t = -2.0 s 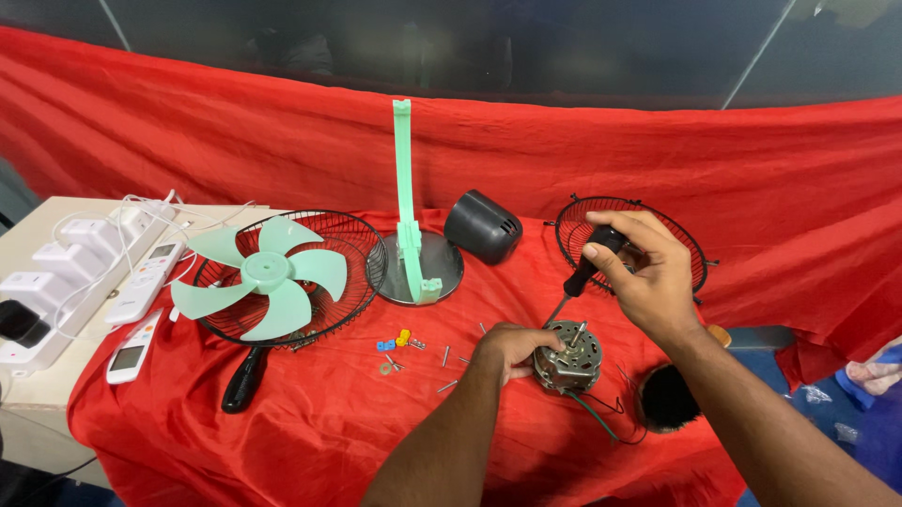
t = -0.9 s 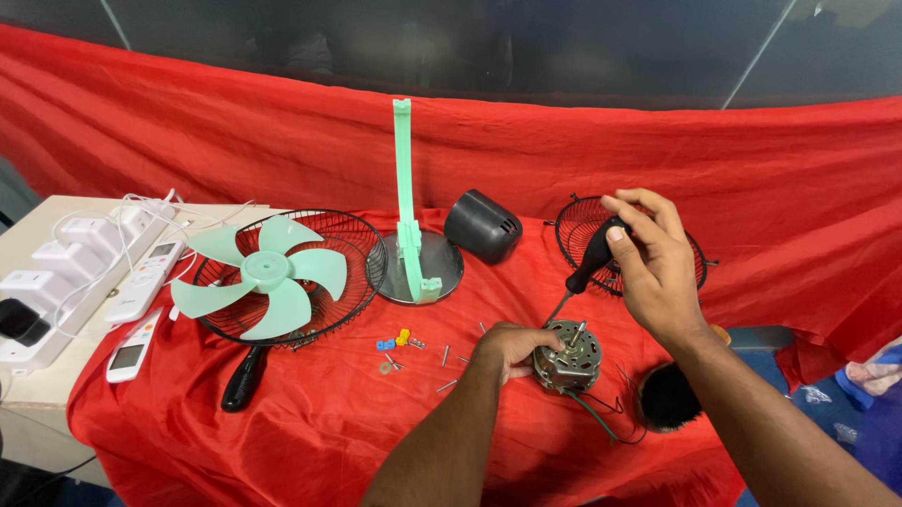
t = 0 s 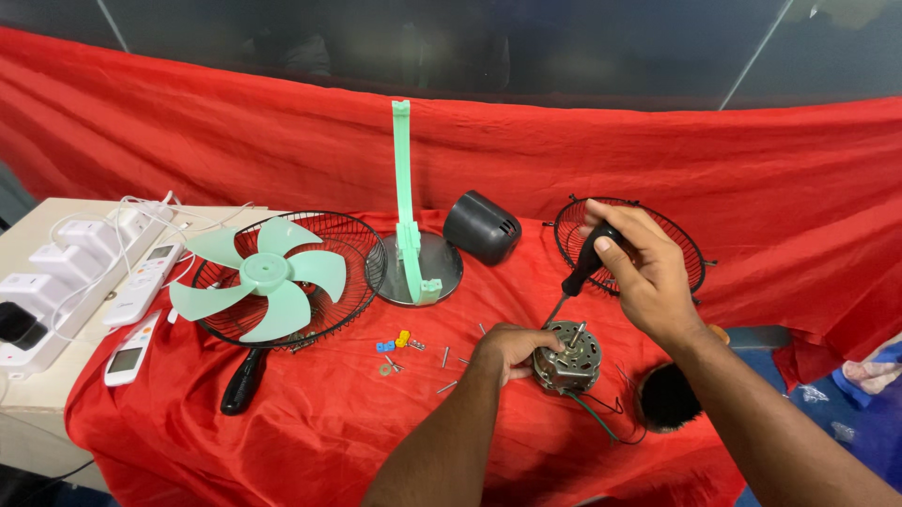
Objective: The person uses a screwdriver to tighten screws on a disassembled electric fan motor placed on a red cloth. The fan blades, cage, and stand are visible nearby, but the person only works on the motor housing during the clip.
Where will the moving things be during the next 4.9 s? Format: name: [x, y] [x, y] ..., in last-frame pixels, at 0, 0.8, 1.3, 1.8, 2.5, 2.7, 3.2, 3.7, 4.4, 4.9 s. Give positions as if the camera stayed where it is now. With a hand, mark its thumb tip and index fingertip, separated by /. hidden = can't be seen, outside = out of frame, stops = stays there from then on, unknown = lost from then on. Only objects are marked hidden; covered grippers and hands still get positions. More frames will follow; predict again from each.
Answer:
right hand: [599, 243]/[593, 206] [605, 248]/[595, 211] [590, 249]/[592, 219] [594, 252]/[589, 215] [594, 255]/[589, 213] [590, 255]/[589, 219] [590, 260]/[586, 219] [588, 262]/[584, 219] [582, 260]/[585, 213] [571, 265]/[577, 226]

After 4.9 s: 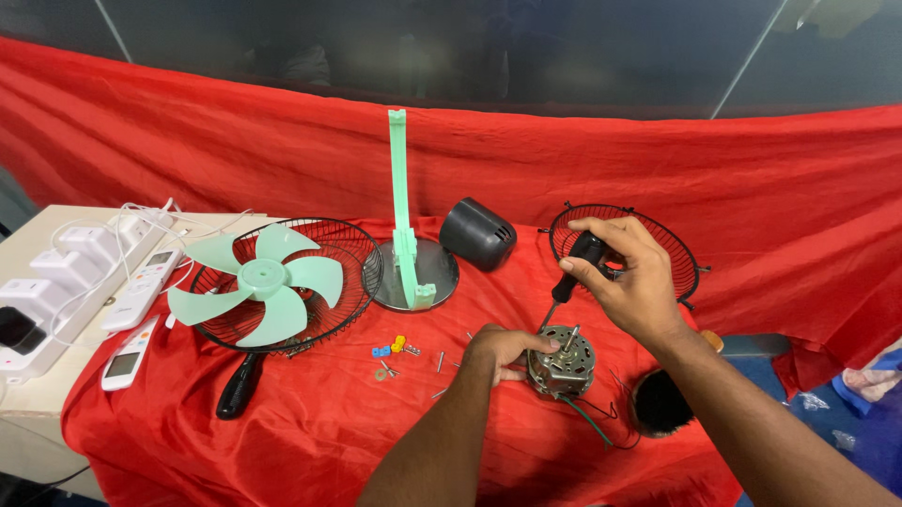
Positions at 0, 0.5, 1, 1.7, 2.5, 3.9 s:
right hand: [567, 263]/[573, 224] [582, 254]/[577, 222] [586, 241]/[577, 216] [572, 240]/[574, 218] [585, 238]/[578, 209] [588, 239]/[581, 204]

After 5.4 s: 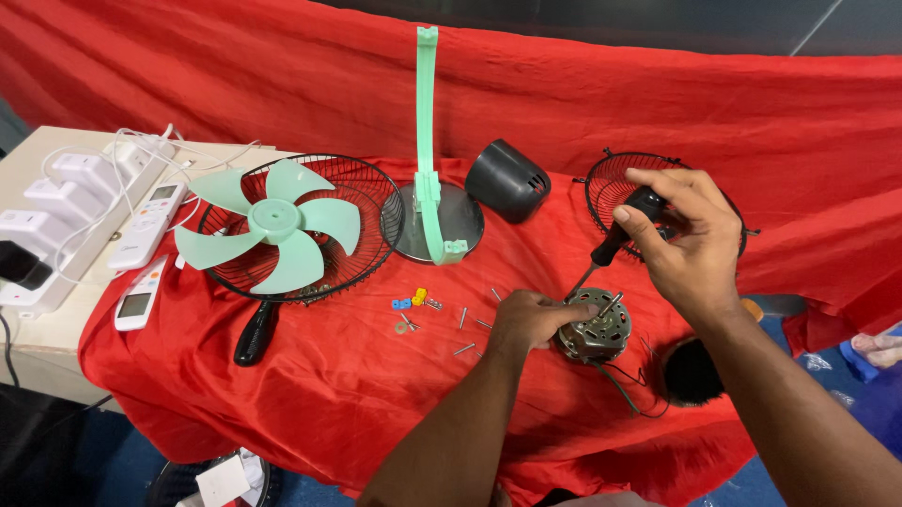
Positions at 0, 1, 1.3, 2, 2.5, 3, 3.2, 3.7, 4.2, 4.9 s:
right hand: [621, 211]/[631, 173] [641, 208]/[629, 169] [635, 214]/[630, 171] [642, 215]/[638, 175] [639, 223]/[641, 166] [630, 216]/[634, 176] [644, 219]/[636, 169] [634, 224]/[637, 186] [628, 224]/[634, 186] [622, 227]/[630, 186]

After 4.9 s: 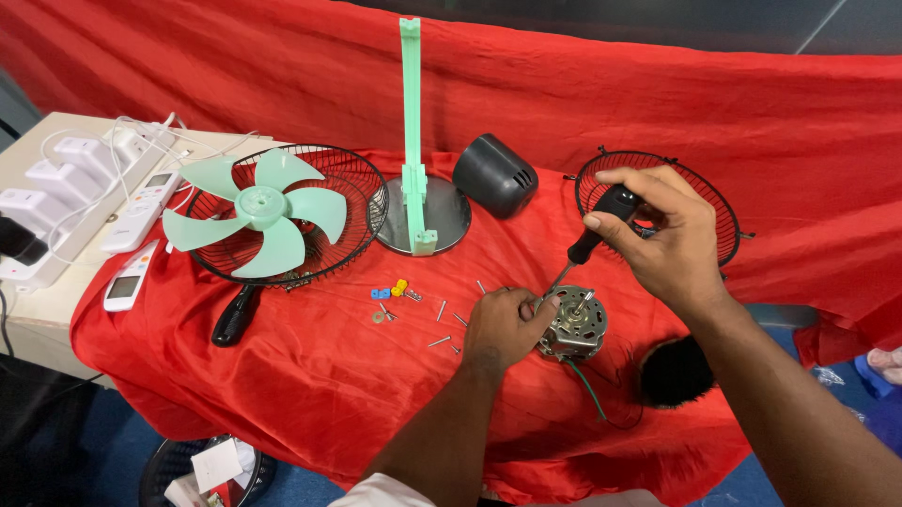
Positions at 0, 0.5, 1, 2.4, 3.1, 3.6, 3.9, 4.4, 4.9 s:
right hand: [592, 217]/[600, 175] [609, 214]/[608, 162] [619, 210]/[612, 165] [606, 211]/[603, 176] [592, 217]/[595, 180] [598, 232]/[596, 177] [585, 226]/[600, 186] [606, 221]/[610, 165] [613, 212]/[609, 169]

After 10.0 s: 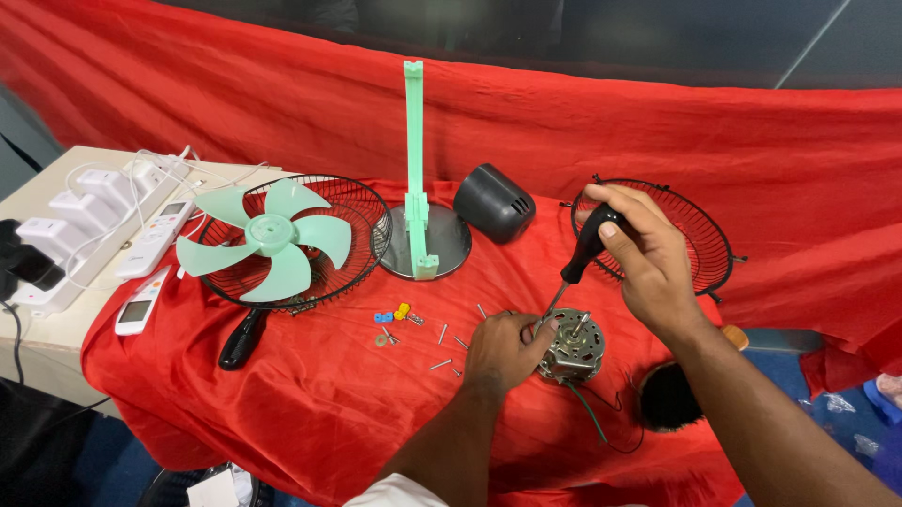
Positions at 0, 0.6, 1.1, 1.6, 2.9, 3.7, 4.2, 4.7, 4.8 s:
right hand: [605, 227]/[590, 196] [580, 237]/[584, 216] [602, 230]/[584, 203] [597, 228]/[589, 204] [602, 236]/[592, 195] [608, 235]/[599, 195] [590, 235]/[598, 206] [596, 244]/[598, 204] [591, 245]/[597, 207]

